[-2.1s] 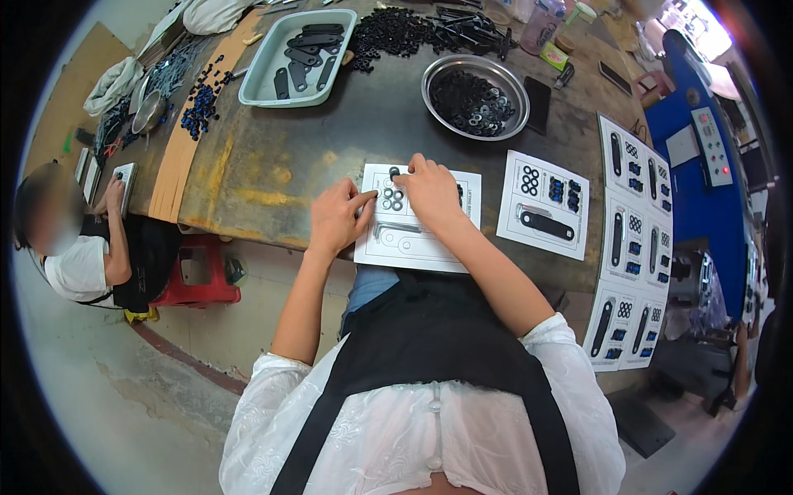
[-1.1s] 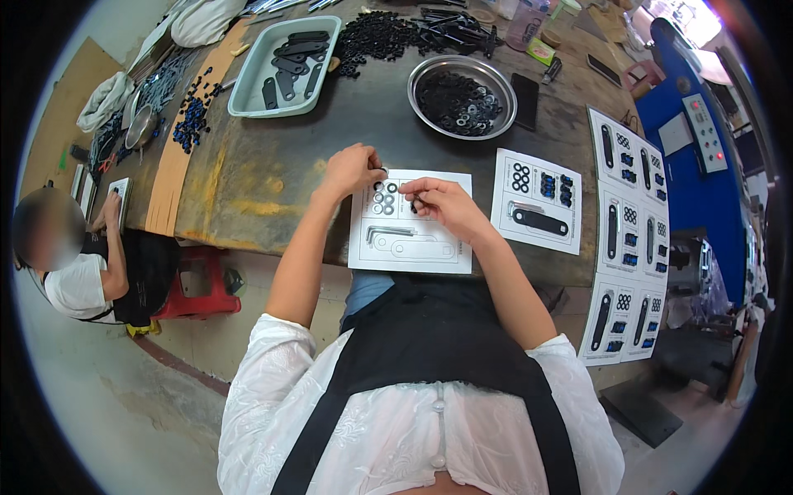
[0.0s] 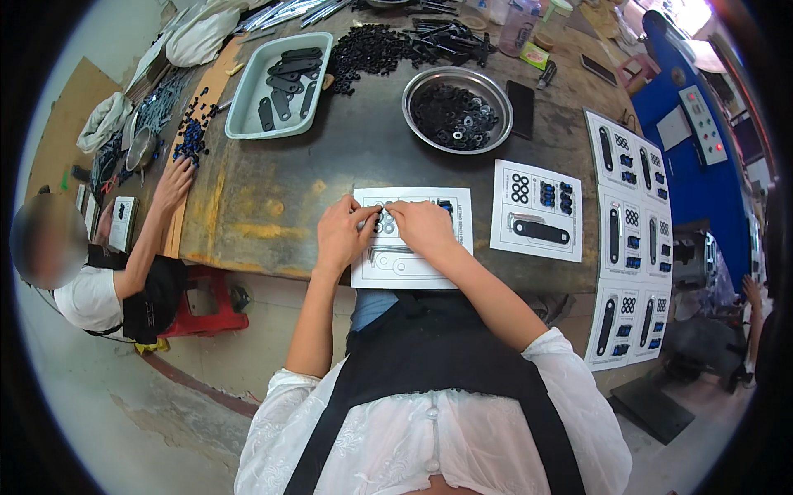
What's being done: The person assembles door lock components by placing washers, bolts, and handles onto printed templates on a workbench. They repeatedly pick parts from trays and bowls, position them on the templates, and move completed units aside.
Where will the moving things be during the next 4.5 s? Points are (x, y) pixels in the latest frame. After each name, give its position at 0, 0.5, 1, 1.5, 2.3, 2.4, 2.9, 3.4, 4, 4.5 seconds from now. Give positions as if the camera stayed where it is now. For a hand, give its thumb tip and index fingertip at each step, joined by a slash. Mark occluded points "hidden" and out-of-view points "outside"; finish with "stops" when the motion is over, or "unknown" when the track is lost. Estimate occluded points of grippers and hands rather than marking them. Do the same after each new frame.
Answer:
flat black metal plate: hidden hidden hidden hidden hidden hidden hidden (280, 68) (437, 167) (440, 151)
left hand: (373, 218)/(376, 211) (370, 229)/(373, 222) (372, 235)/(376, 229) (356, 219)/(360, 212) (284, 73)/(261, 88) (284, 73)/(263, 86) (311, 69)/(293, 74) (287, 70)/(285, 74) (323, 83)/(317, 78) (279, 124)/(261, 126)
right hand: (394, 213)/(391, 212) (397, 223)/(394, 221) (396, 232)/(393, 230) (452, 117)/(454, 96) (517, 199)/(509, 192) (506, 197)/(496, 191) (488, 204)/(478, 197) (484, 208)/(473, 200) (438, 175)/(419, 172) (443, 151)/(431, 153)

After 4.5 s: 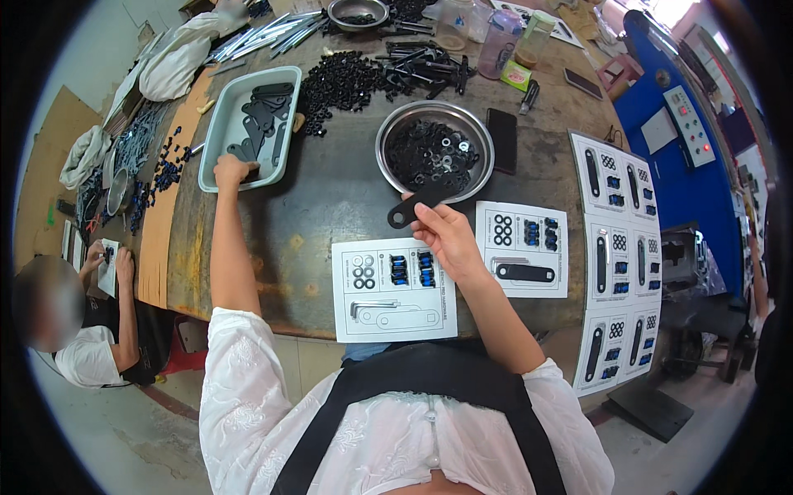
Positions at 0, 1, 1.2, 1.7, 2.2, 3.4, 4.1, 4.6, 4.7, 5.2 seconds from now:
flat black metal plate: (416, 207) (408, 324) (408, 324) hidden hidden hidden hidden hidden hidden hidden
flat black metal plate: (244, 162) (372, 261) (414, 305) (415, 319) (399, 321) (395, 320) (388, 317) stops
left hand: (255, 164)/(236, 166) (352, 246)/(359, 260) (397, 296)/(398, 302) (406, 321)/(402, 312) (374, 323)/(370, 320) (366, 320)/(364, 317) (360, 318)/(360, 316) (323, 297)/(319, 288) (319, 294)/(319, 285) (329, 313)/(325, 290)
right hand: (420, 204)/(408, 205) (412, 298)/(396, 280) (424, 289)/(415, 278) (437, 319)/(430, 300) (421, 321)/(418, 305) (413, 318)/(414, 303) (408, 319)/(408, 302) (441, 313)/(453, 284) (448, 299)/(452, 275) (448, 297)/(448, 274)

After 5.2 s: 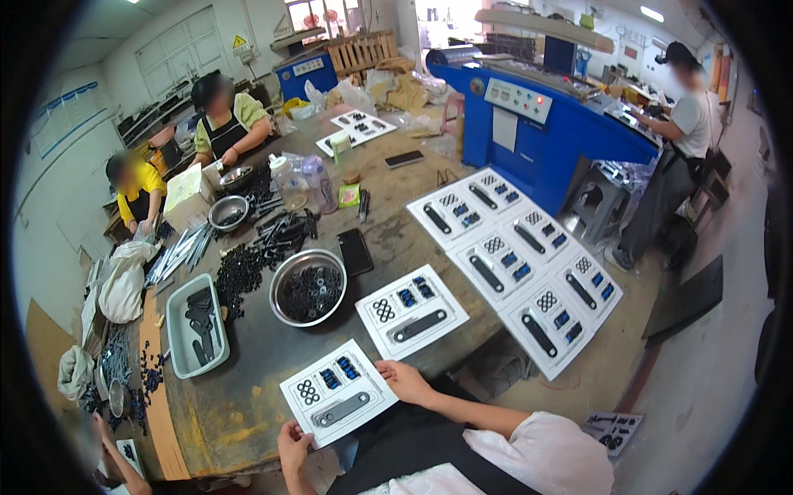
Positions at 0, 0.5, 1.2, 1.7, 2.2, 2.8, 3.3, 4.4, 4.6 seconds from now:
white printed template card: (338, 392) (384, 356) (410, 310) stops
white printed template card: hidden hidden (131, 457) (131, 457) (131, 457) (131, 457) (131, 457) (185, 443) (186, 452)
flat black metal plate: (341, 410) (387, 372) (414, 321) stops
set of black washers: (307, 392) (351, 353) (381, 306) stops
small bunch of black washers: hidden hidden hidden hidden hidden (318, 307) (309, 304) (361, 346) (350, 352)
left hand: (312, 437)/(300, 422) (351, 402)/(338, 387) (378, 347)/(369, 336) (378, 348)/(367, 334) (261, 429)/(254, 423) (272, 428)/(272, 425) (273, 426)/(272, 424) (177, 458)/(162, 451) (182, 468)/(161, 459)
right hand: (385, 380)/(376, 365) (428, 343)/(423, 328) (453, 296)/(447, 281) (460, 294)/(452, 282) (397, 333)/(385, 325) (319, 312)/(315, 305) (309, 308)/(309, 303) (362, 351)/(361, 346) (352, 357)/(349, 353)

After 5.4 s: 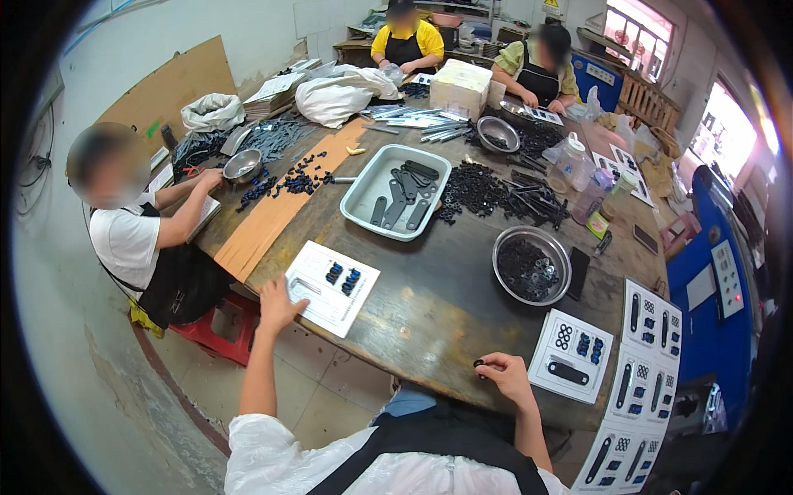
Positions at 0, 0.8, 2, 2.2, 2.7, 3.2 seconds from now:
white printed template card: (330, 287) (466, 351) stops
small bunch of black washers: (478, 364) (501, 390) (455, 332) stops
left hand: (306, 304)/(280, 273) (439, 371)/(411, 339) (421, 347)/(437, 330) (423, 346)/(444, 332) (418, 349)/(437, 336) (421, 352)/(442, 340)
right hand: (478, 368)/(478, 363) (501, 395)/(500, 390) (467, 332)/(457, 327) (469, 339)/(459, 328) (461, 343)/(450, 330) (465, 358)/(455, 345)

